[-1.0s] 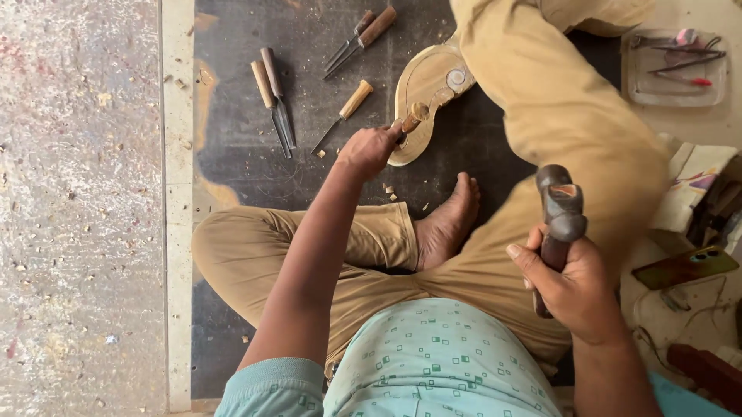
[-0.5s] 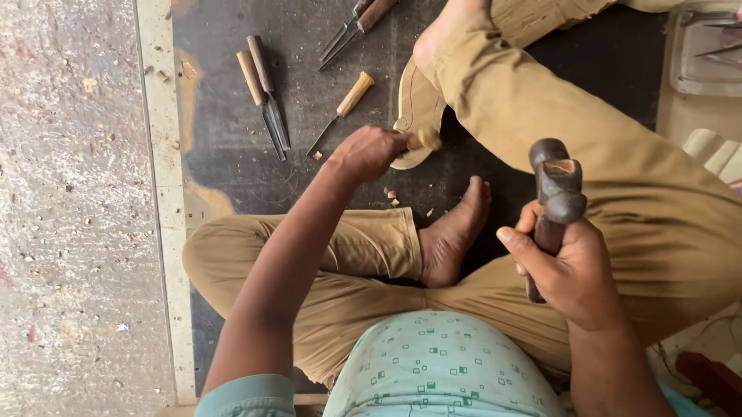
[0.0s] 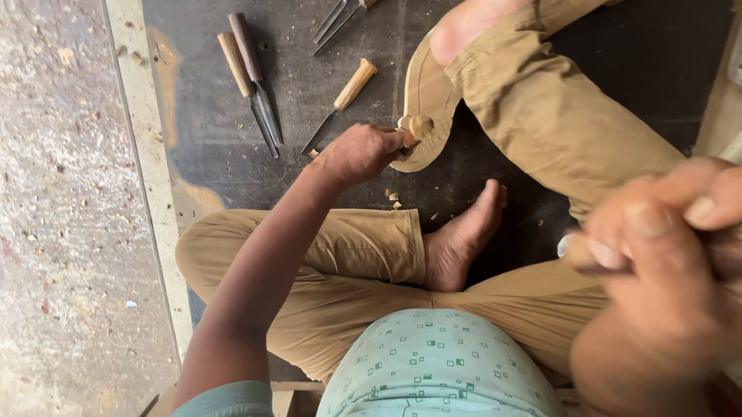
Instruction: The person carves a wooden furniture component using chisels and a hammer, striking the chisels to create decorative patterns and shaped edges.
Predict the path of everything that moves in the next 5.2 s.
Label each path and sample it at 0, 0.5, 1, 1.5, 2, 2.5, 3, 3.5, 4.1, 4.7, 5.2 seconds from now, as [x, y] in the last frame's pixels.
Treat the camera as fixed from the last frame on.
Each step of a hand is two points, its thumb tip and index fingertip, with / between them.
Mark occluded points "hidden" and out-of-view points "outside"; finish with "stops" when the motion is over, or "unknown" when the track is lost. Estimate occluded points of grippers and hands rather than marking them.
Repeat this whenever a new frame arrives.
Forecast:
ball-peen hammer: [707, 253] [648, 123] [613, 84] [612, 117] [520, 85] [547, 86] [497, 131] [412, 106] [431, 125] [399, 97] [544, 85]
chisel with light wooden handle: [412, 134] [407, 129] [403, 123] [396, 127] [400, 137] [395, 137] [407, 147] [401, 144] [395, 141] [389, 140] [383, 139]
left hand: [402, 154]/[409, 142] [401, 150]/[404, 141] [398, 144]/[402, 138] [396, 145]/[396, 139] [400, 153]/[404, 148] [404, 159]/[405, 154] [399, 166]/[403, 159] [398, 160]/[397, 159] [407, 156]/[402, 151] [402, 151]/[400, 147] [406, 148]/[405, 144]
right hand: [551, 212]/[560, 207] [534, 158]/[554, 148] [520, 135]/[535, 130] [485, 142]/[497, 135] [495, 149]/[515, 125] [493, 145]/[509, 150] [457, 159]/[476, 149] [451, 143]/[462, 129] [443, 142]/[456, 127] [438, 136]/[451, 122] [435, 117]/[453, 118]

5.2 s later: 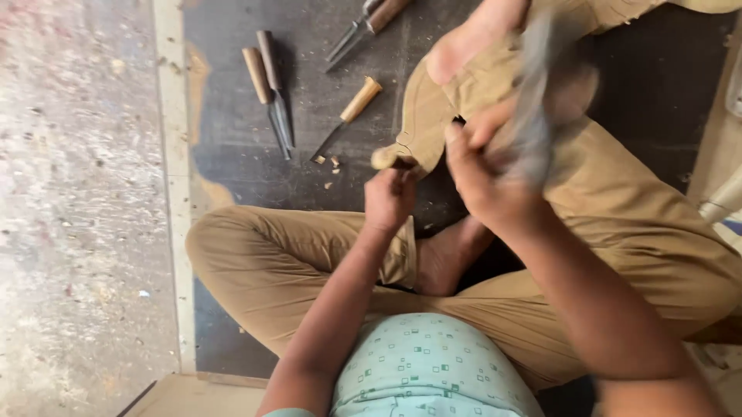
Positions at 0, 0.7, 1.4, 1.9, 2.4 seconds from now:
ball-peen hammer: [533, 122] [436, 103] [383, 147] [465, 169] [503, 225]
chisel with light wooden handle: [390, 162] [385, 167] [394, 162] [416, 156] [412, 159]
curved carved wooden piece: [425, 107] [425, 107] [425, 107] [425, 107] [442, 131]
left hand: [411, 171]/[410, 168] [414, 168]/[417, 167] [416, 166]/[412, 169] [433, 164]/[428, 161] [420, 176]/[416, 169]
right hand: [437, 144]/[453, 146] [445, 155]/[452, 139] [433, 172]/[439, 155] [445, 209]/[462, 205] [467, 247]/[485, 245]

